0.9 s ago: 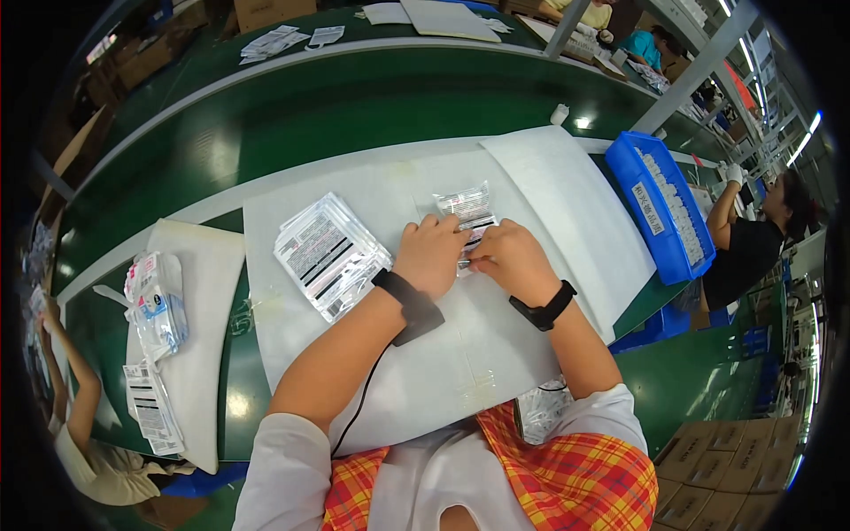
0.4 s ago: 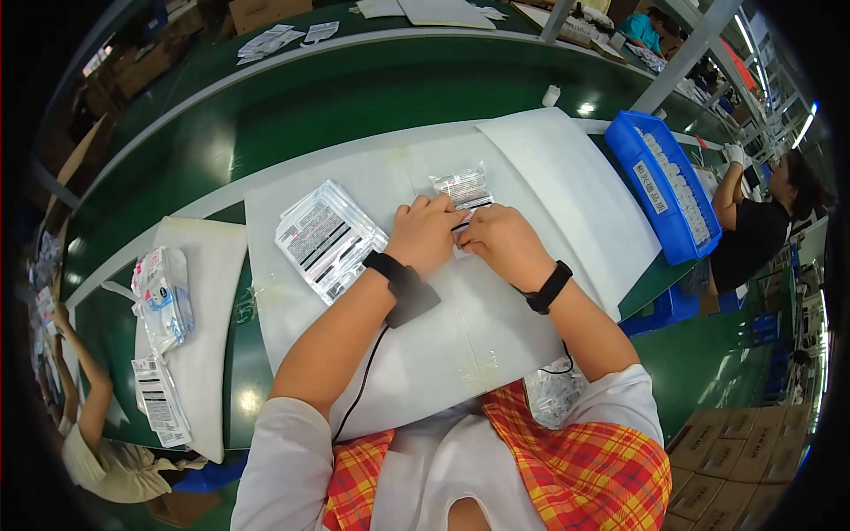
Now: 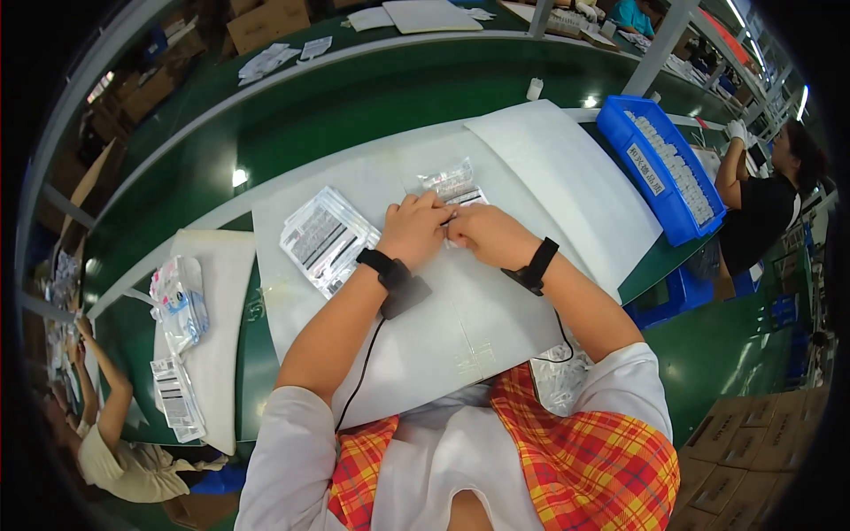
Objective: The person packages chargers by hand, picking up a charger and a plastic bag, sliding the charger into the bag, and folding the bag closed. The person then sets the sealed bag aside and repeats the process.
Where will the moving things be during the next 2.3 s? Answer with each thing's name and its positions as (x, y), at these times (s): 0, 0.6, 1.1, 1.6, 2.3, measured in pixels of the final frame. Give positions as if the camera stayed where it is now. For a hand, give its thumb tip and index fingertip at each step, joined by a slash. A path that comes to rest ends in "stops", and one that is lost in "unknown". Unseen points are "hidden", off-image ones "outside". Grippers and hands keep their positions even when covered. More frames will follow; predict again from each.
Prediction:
printed plastic bag with charger: (454, 199) (456, 207) (459, 208) (447, 208) (363, 118)
empty printed plastic bag: (328, 240) (328, 240) (328, 240) (328, 240) (418, 207)
left hand: (441, 232)/(454, 213) (448, 234)/(445, 223) (447, 232)/(449, 213) (424, 239)/(408, 217) (403, 216)/(400, 185)
right hand: (469, 241)/(465, 244) (619, 375)/(631, 373) (599, 223)/(608, 240) (465, 198)/(479, 184) (459, 171)/(457, 150)

